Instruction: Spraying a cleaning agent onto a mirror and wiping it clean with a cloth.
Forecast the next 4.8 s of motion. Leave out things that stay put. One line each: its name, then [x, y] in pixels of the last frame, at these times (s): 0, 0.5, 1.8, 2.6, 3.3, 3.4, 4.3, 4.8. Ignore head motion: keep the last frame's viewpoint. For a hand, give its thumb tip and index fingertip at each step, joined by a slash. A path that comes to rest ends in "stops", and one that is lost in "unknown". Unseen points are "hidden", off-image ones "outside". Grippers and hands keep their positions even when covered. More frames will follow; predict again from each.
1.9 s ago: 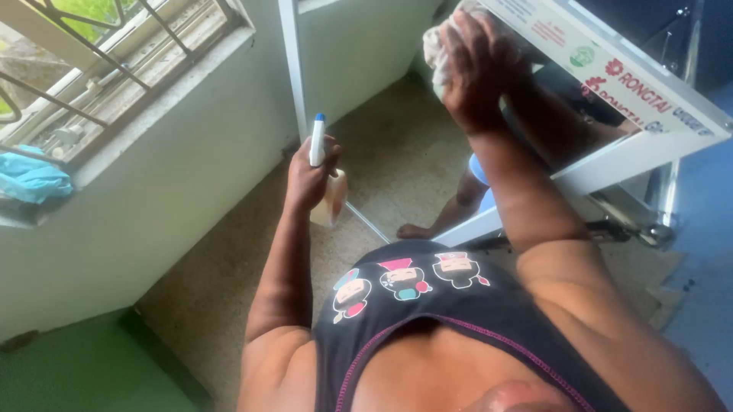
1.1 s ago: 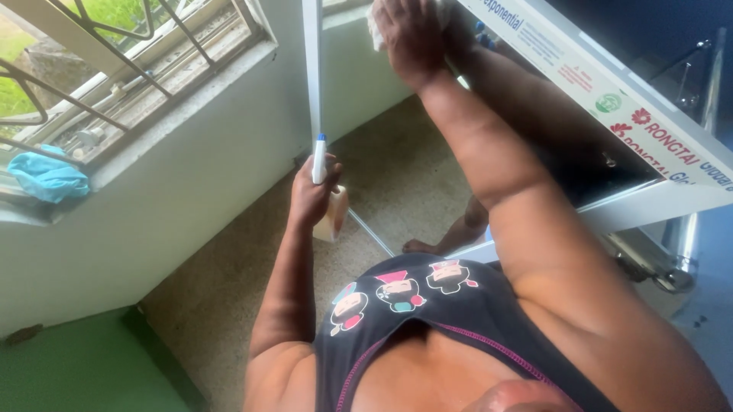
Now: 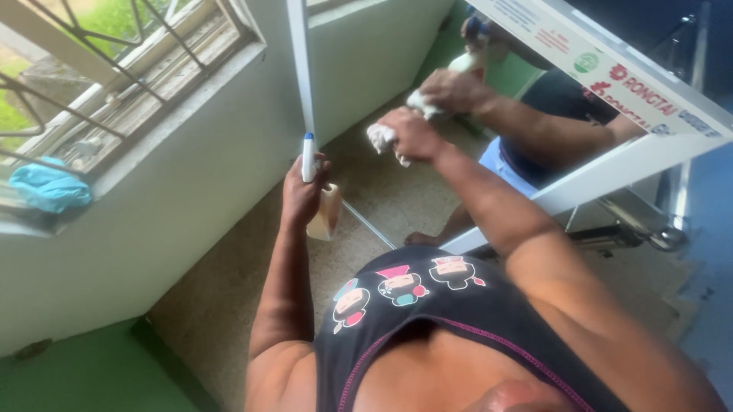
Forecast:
spray bottle with white and blue nozzle: [322, 198] [336, 195] [319, 209] [353, 181] [381, 183] [378, 184] [360, 178] [319, 188]
white wiping cloth: [387, 138] [433, 64] [389, 149] [438, 110] [404, 148] [398, 151] [471, 80] [412, 63]
left hand: [328, 163]/[325, 159] [346, 160]/[343, 156] [328, 176]/[323, 171] [363, 148]/[360, 142] [385, 146]/[382, 140] [383, 144]/[378, 141] [365, 150]/[357, 142] [321, 154]/[313, 148]
right hand: [391, 141]/[379, 126] [441, 67]/[434, 39] [388, 161]/[383, 157] [445, 117]/[442, 95] [418, 145]/[419, 112] [419, 149]/[413, 121] [466, 99]/[488, 57] [418, 57]/[401, 29]

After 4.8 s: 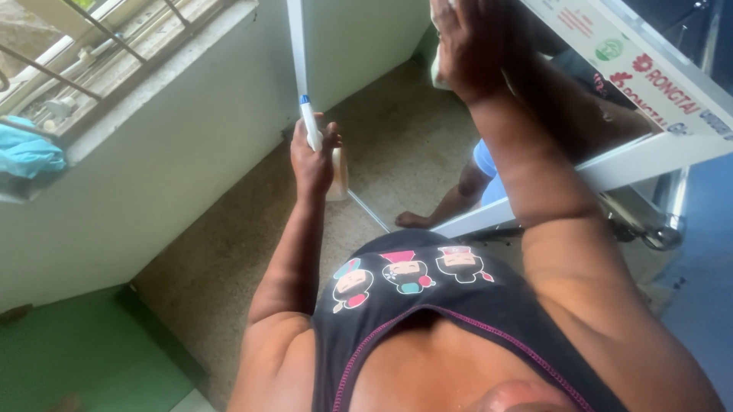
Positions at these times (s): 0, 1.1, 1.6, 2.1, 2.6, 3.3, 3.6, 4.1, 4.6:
spray bottle with white and blue nozzle: [329, 160] [306, 177] [330, 168] [343, 169] [334, 177] [332, 177] [352, 166] [357, 163] [352, 168]
white wiping cloth: [442, 29] [400, 126] [427, 107] [441, 68] [397, 85] [409, 157] [476, 86] [470, 86] [428, 114]
left hand: [334, 123]/[324, 117] [307, 145]/[297, 137] [334, 141]/[325, 133] [350, 141]/[341, 133] [337, 150]/[328, 143] [338, 149]/[328, 142] [359, 138]/[350, 131] [365, 135]/[355, 126] [359, 138]/[348, 130]
right hand: [449, 22]/outside [393, 150]/[388, 139] [434, 121]/[422, 105] [445, 83]/[429, 65] [387, 105]/[380, 96] [414, 157]/[399, 144] [486, 99]/[478, 64] [464, 111]/[450, 92] [425, 137]/[412, 126]

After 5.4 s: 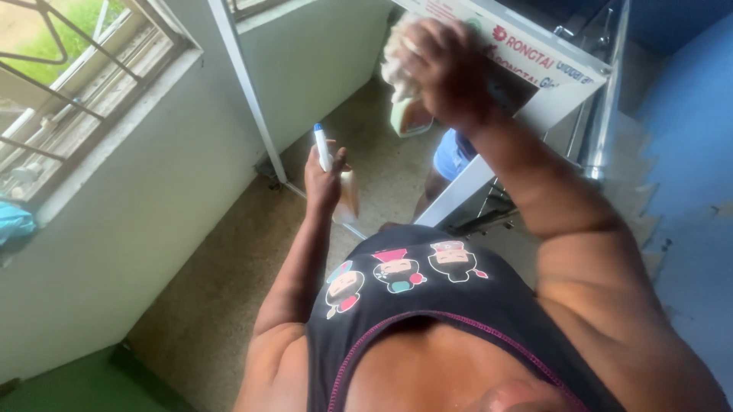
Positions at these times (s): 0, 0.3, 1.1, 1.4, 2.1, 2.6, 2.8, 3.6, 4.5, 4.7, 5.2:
spray bottle with white and blue nozzle: [340, 180] [335, 177] [349, 177] [345, 178] [346, 180] [335, 181] [331, 179] [324, 176] [315, 184] [314, 185] [318, 189]
white wiping cloth: [403, 59] [444, 84] [413, 136] [402, 154] [404, 92] [396, 135] [396, 146] [404, 69] [360, 116] [367, 138] [379, 60]
left hand: [343, 150]/[334, 143] [340, 146]/[331, 141] [355, 147]/[345, 139] [350, 148]/[340, 141] [347, 148]/[337, 143] [339, 149]/[329, 143] [334, 148]/[325, 142] [328, 144]/[319, 138] [319, 153]/[309, 147] [317, 154]/[308, 148] [322, 158]/[312, 153]
right hand: [404, 67]/[403, 52] [464, 87]/[449, 70] [423, 157]/[410, 140] [409, 163]/[397, 152] [413, 110]/[403, 92] [399, 152]/[390, 139] [398, 161]/[389, 151] [423, 56]/[413, 34] [362, 112]/[350, 103] [368, 136]/[361, 130] [388, 41]/[379, 17]

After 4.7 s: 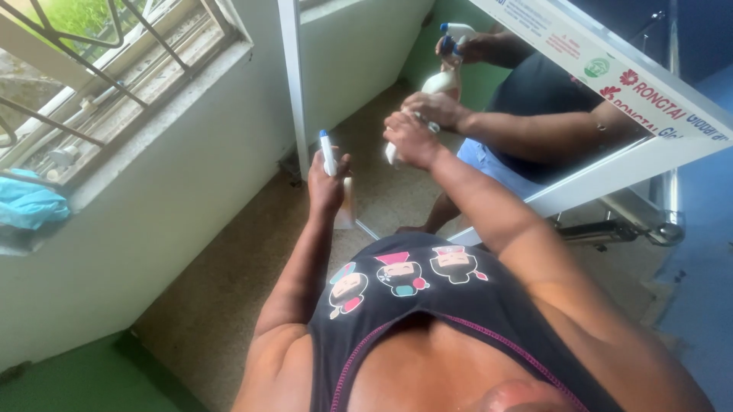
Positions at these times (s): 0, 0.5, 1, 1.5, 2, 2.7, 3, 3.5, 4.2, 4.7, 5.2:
spray bottle with white and blue nozzle: [340, 187] [343, 191] [339, 197] [332, 199] [334, 202] [336, 201] [331, 203] [329, 203] [327, 201] [302, 191] [279, 193]
white wiping cloth: [394, 144] [420, 69] [377, 61] [373, 112] [374, 128] [385, 67] [373, 101] [380, 153] [381, 56] [364, 43] [352, 99]
left hand: [346, 156]/[337, 150] [350, 161]/[340, 155] [345, 169]/[335, 162] [338, 171]/[327, 164] [338, 174]/[330, 168] [342, 173]/[332, 166] [337, 175]/[327, 169] [332, 175]/[322, 169] [328, 171]/[316, 165] [306, 161]/[297, 155] [283, 164]/[273, 158]
right hand: [395, 142]/[388, 136] [431, 51]/[425, 28] [371, 51]/[360, 37] [369, 120]/[363, 115] [393, 114]/[377, 105] [394, 61]/[383, 47] [375, 100]/[365, 93] [377, 148]/[371, 144] [395, 41]/[378, 16] [354, 50]/[349, 36] [346, 109]/[342, 107]

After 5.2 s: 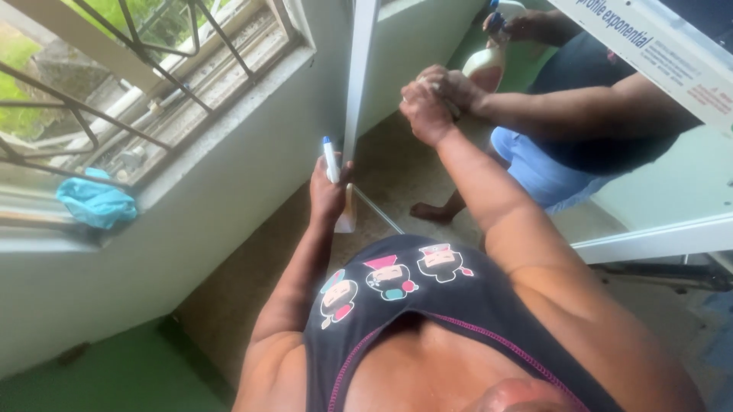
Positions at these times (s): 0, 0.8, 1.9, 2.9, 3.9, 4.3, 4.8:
spray bottle with white and blue nozzle: [342, 191] [342, 187] [347, 177] [352, 158] [322, 145] [315, 145] [321, 141]
white wiping cloth: [417, 101] [463, 53] [404, 97] [408, 25] [372, 65] [367, 105] [382, 2]
left hand: [350, 163]/[339, 156] [351, 158]/[342, 152] [353, 148]/[344, 142] [358, 128]/[351, 122] [332, 116]/[327, 109] [325, 116]/[322, 110] [332, 112]/[328, 106]
right hand: [410, 111]/[406, 108] [486, 21]/outside [401, 107]/[392, 106] [418, 8]/outside [361, 79]/[356, 74] [370, 106]/[358, 102] outside

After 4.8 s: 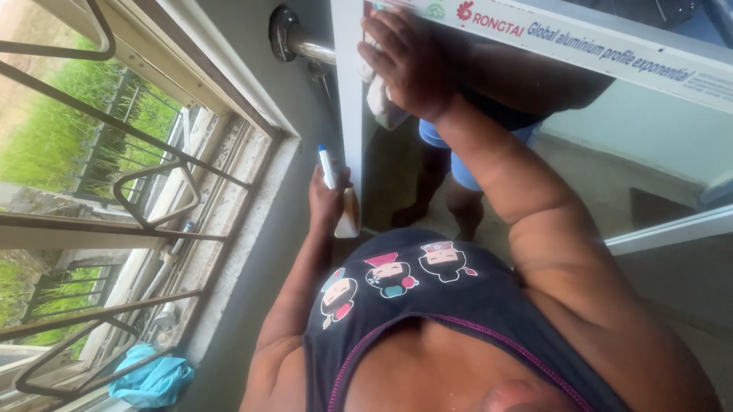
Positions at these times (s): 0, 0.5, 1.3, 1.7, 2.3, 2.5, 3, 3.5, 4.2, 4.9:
spray bottle with white and blue nozzle: [344, 198] [339, 203] [337, 205] [341, 205] [334, 211] [333, 213] [335, 209] [355, 202] [377, 203] [382, 205]
white wiping cloth: [371, 62] [375, 90] [373, 150] [365, 140] [354, 124] [355, 145] [385, 117] [417, 75] [407, 125] [443, 97]
left hand: [345, 168]/[337, 163] [344, 174]/[334, 168] [341, 177]/[332, 170] [345, 177]/[336, 169] [336, 183]/[326, 177] [335, 186]/[326, 181] [340, 180]/[333, 174] [364, 174]/[352, 167] [384, 176]/[374, 169] [388, 176]/[379, 169]
right hand: [379, 54]/[364, 44] [366, 99]/[357, 91] [370, 142]/[365, 137] unknown

